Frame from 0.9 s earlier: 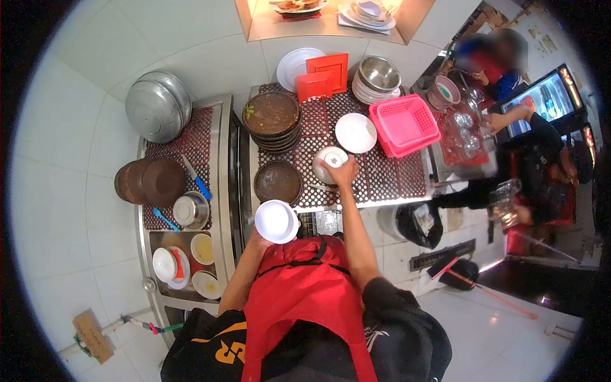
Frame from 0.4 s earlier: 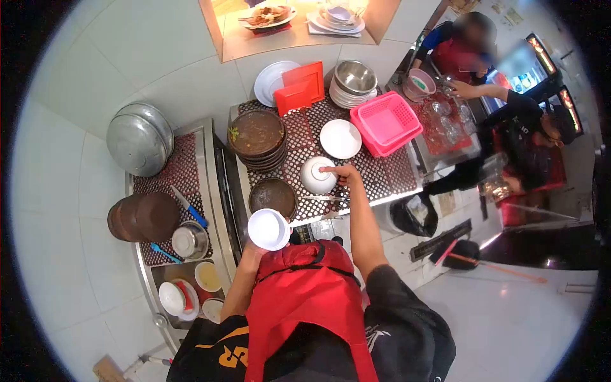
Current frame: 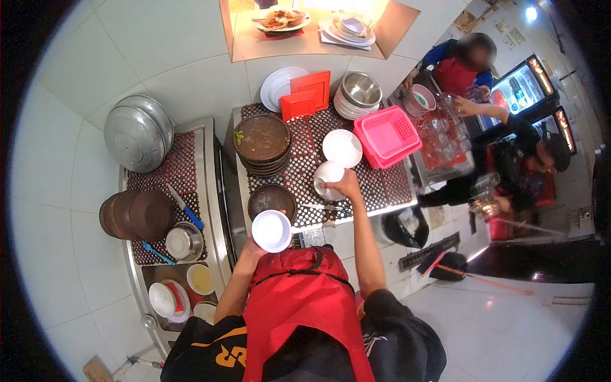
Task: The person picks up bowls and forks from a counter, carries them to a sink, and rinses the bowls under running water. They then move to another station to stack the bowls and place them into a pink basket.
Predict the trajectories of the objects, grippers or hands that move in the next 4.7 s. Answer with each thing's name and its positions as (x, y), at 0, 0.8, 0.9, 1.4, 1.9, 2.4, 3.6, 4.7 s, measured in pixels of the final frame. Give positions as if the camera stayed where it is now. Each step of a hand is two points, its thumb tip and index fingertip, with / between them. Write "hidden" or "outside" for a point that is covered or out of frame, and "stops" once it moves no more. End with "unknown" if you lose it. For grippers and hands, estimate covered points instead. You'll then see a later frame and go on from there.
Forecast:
stack of small white bowls: (271, 231) (314, 205) (328, 200) (380, 180) (371, 173) (357, 153) (375, 176) (374, 192)
white ceramic bowl: (330, 180) (366, 184) (367, 184) (375, 179) (375, 179) (375, 179) (378, 192) (374, 193)
shallow white plate: (342, 148) (342, 148) (342, 148) (342, 148) (342, 148) (342, 148) (376, 182) (373, 189)
small white dish: hidden (379, 105) (379, 105) (373, 100) (401, 96) (352, 147) (372, 173) (369, 192)
left hand: (255, 220)/(280, 214) (302, 195)/(323, 197) (318, 189)/(338, 190) (382, 188)/(380, 171) (381, 189)/(368, 169) (371, 163)/(350, 140) (384, 189)/(368, 164) (363, 182)/(359, 183)
right hand: (325, 187)/(332, 173) (361, 202)/(361, 193) (369, 183)/(370, 177) (373, 104)/(372, 95) (400, 101)/(402, 85) (382, 150)/(381, 134) (390, 177)/(388, 173) (391, 178)/(380, 176)

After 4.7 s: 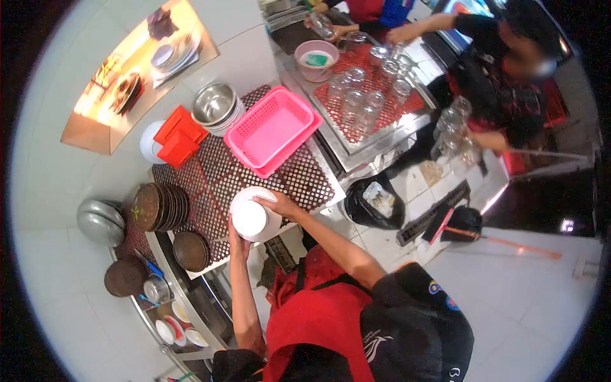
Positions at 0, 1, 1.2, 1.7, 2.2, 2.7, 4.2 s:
stack of small white bowls: (250, 219) (455, 273) (486, 261) (519, 216) (536, 171) (524, 106) outside
white ceramic bowl: (258, 216) (454, 268) (485, 256) (516, 213) (534, 168) (523, 106) hidden
shallow white plate: (258, 210) (453, 262) (484, 251) (515, 210) (533, 166) (520, 103) hidden
small white dish: (249, 218) (455, 272) (486, 260) (521, 215) (539, 169) (524, 104) outside
left hand: (229, 215)/(241, 210) (463, 258)/(451, 252) (491, 245)/(478, 240) (522, 203)/(509, 199) (542, 153)/(530, 153) (524, 95)/(513, 96) outside
right hand: (257, 200)/(257, 195) (465, 265)/(457, 261) (498, 253)/(489, 252) (526, 217)/(519, 212) (540, 177)/(532, 175) (527, 104)/(520, 103) outside

